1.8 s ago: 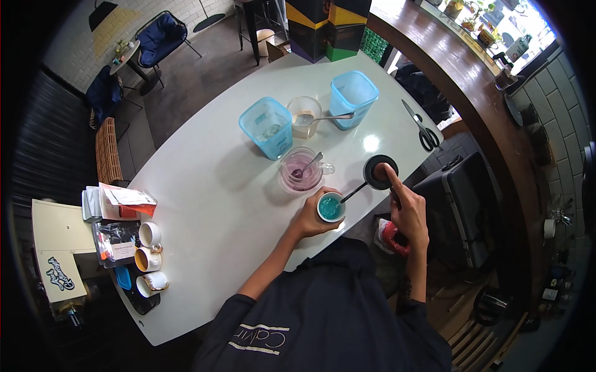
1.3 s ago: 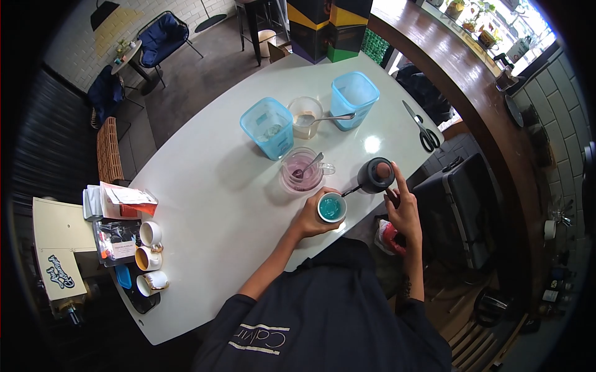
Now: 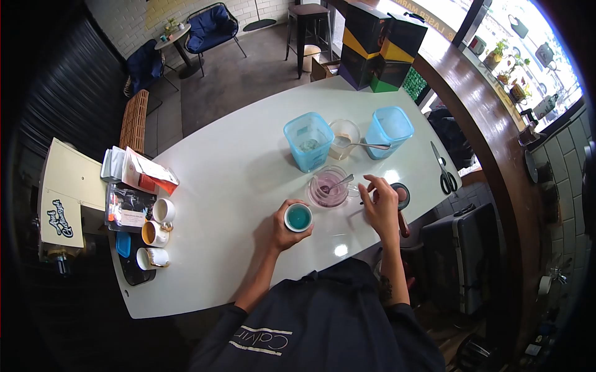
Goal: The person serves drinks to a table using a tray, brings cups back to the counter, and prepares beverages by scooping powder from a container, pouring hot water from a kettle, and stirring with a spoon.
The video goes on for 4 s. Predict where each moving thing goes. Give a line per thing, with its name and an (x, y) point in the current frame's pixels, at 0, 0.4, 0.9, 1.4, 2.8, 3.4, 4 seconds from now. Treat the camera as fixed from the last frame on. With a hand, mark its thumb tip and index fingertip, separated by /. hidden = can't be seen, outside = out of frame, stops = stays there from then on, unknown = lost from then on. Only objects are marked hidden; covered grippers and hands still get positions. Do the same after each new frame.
small metal spoon: (337, 183) (334, 185) (345, 182) (310, 204) (303, 209) (303, 209) (298, 216)
right hand: (362, 187)/(367, 178) (339, 182)/(342, 180) (361, 181)/(360, 177) (328, 196)/(327, 194) (305, 209)/(303, 203) (301, 209)/(300, 202) (300, 217)/(299, 212)

